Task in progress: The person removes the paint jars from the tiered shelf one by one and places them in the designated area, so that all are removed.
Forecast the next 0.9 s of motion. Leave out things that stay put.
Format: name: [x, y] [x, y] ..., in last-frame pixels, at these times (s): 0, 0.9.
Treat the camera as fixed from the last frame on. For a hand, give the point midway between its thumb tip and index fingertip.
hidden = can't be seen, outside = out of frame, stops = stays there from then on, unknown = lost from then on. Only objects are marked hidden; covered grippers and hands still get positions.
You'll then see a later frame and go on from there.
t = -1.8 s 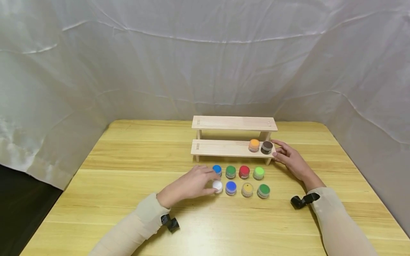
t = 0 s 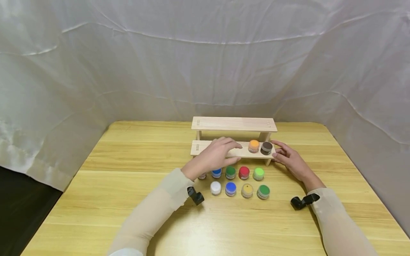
left hand: [242, 153] [258, 144]

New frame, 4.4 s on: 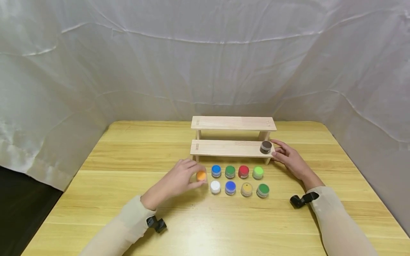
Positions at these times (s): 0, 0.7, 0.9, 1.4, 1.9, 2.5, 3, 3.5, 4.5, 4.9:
orange-lidded paint jar: [201, 177] [201, 185] [201, 186] [200, 187] [200, 187] [200, 187] hidden hidden hidden hidden
left hand: [207, 177] [207, 185] [206, 186] [206, 183] [218, 170] [242, 160] [258, 152] [267, 146] [273, 146] unknown

